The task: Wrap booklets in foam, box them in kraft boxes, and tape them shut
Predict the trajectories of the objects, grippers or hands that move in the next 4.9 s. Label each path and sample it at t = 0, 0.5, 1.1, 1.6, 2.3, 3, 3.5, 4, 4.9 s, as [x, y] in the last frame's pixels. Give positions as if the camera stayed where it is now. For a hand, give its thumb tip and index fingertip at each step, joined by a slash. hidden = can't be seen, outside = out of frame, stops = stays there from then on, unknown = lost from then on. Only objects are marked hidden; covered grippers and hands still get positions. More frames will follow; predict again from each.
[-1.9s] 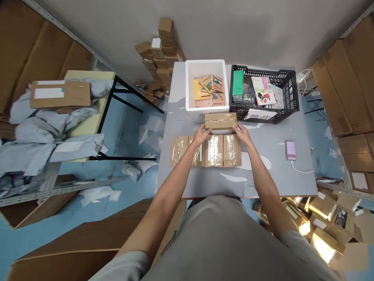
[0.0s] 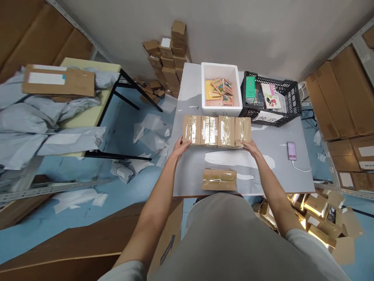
taped kraft box: [220, 180] [220, 180] [216, 170] [214, 177] [212, 177] [211, 178] [210, 177] [207, 178] [213, 175]
left hand: [192, 140]/[189, 136] [204, 166]/[203, 172] [197, 165]/[204, 166] [198, 168]/[202, 168] [199, 180]/[199, 173] [198, 172]/[200, 170] [196, 175]/[196, 172] [194, 167]/[195, 165] [196, 172]/[197, 174]
right hand: [239, 141]/[243, 138] [239, 163]/[237, 167] [238, 170]/[232, 170] [230, 169]/[228, 170] [226, 180]/[228, 173] [228, 170]/[226, 172] [227, 177]/[226, 180] [225, 170]/[222, 172] [231, 175]/[232, 177]

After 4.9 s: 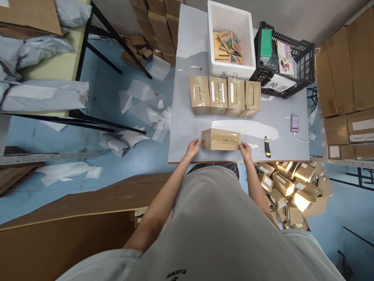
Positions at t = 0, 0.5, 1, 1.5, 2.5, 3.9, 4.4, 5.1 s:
taped kraft box: [221, 140] [228, 138] [216, 142] [227, 143] [203, 146] [218, 146] [216, 142] [213, 131]
left hand: [203, 137]/[203, 140] [220, 136]/[221, 137] [206, 141]/[204, 139] [210, 140]/[207, 139] [189, 145]/[188, 143] [213, 147]/[211, 140] [200, 146]/[200, 144] [198, 144]/[195, 140]
right hand: [239, 140]/[238, 144] [241, 137]/[239, 136] [226, 143]/[222, 142] [245, 143]/[244, 142] [219, 145]/[218, 142] [234, 144]/[232, 142] [214, 152]/[218, 141] [222, 145]/[230, 133]

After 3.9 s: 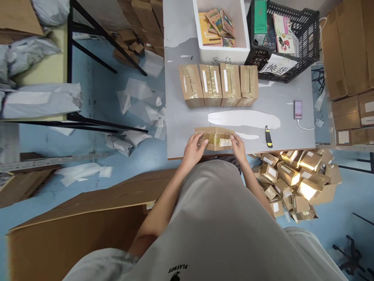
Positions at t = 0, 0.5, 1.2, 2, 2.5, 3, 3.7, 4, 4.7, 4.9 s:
taped kraft box: [214, 139] [211, 134] [208, 123] [209, 134] [209, 134] [209, 134] [211, 133] [219, 133] stops
row of four taped kraft boxes: [220, 85] [220, 85] [220, 85] [220, 85] [218, 84] [238, 84] stops
black and yellow utility knife: [268, 137] [268, 137] [268, 137] [268, 137] [268, 137] [268, 137] [265, 132] [250, 130] [212, 133] [211, 133]
left hand: [207, 140]/[205, 133] [196, 140]/[196, 138] [194, 138]/[190, 134] [190, 124]/[188, 123] [189, 93]/[183, 89] [213, 90]/[205, 89] [192, 125]/[187, 125] [209, 132]/[200, 124] [210, 140]/[210, 129] [210, 141]/[210, 128]
right hand: [230, 135]/[229, 134] [209, 145]/[213, 133] [217, 138]/[225, 124] [230, 125]/[233, 125] [248, 92]/[251, 94] [267, 95]/[265, 96] [262, 136]/[263, 133] [247, 129]/[245, 133] [215, 136]/[214, 132] [213, 135]/[214, 132]

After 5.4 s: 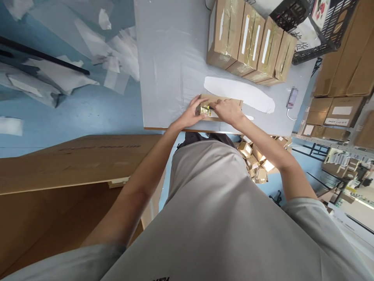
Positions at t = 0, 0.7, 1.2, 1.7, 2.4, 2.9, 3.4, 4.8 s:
taped kraft box: [220, 108] [218, 109] [220, 109] [214, 108] [225, 109] [233, 110] stops
black and yellow utility knife: [212, 108] [250, 112] [253, 110] [240, 116] [235, 118] [231, 119] [228, 120] [252, 115]
left hand: [209, 117]/[207, 99] [206, 113]/[201, 99] [205, 107]/[198, 102] [190, 110]/[187, 101] [213, 104]/[210, 99] [222, 102]/[221, 99] [222, 103]/[222, 99] [248, 111]/[246, 102]
right hand: [214, 107]/[212, 106] [250, 112]/[246, 112] [247, 111]/[246, 113] [229, 111]/[232, 114] unknown

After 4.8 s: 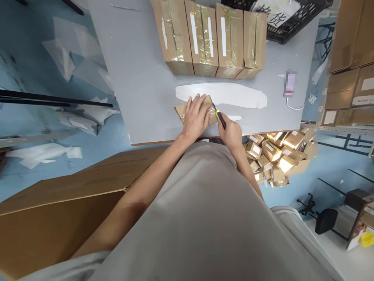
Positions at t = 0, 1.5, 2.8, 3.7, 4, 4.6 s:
taped kraft box: [196, 112] [196, 112] [180, 121] [199, 118] stops
black and yellow utility knife: [219, 116] [219, 122] [211, 115] [196, 122] [194, 120] [223, 118]
left hand: [214, 113]/[214, 103] [214, 112]/[215, 101] [157, 131]/[155, 113] [186, 127]/[185, 111] [187, 127]/[186, 111] [184, 126]/[183, 110]
right hand: [221, 121]/[219, 113] [220, 128]/[221, 121] [209, 110]/[207, 117] [197, 125]/[200, 122] [195, 122]/[198, 120] [227, 118]/[227, 121]

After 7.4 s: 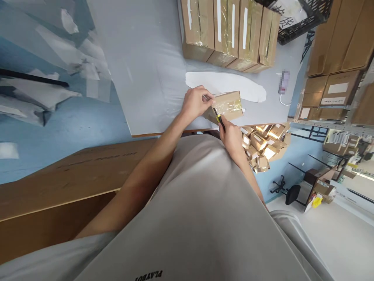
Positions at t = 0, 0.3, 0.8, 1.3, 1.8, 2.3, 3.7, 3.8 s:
black and yellow utility knife: [219, 119] [219, 120] [221, 123] [219, 124] [246, 112] hidden [242, 111] [240, 110]
left hand: [215, 102]/[214, 100] [213, 102]/[214, 101] [212, 102]/[213, 100] [210, 102]/[212, 101] [209, 111]/[209, 97] [206, 109]/[210, 99] [240, 106]/[238, 99] [239, 106]/[238, 98]
right hand: [221, 124]/[220, 115] [221, 126]/[220, 119] [223, 130]/[222, 122] [223, 132]/[220, 125] [245, 116]/[243, 109] unknown

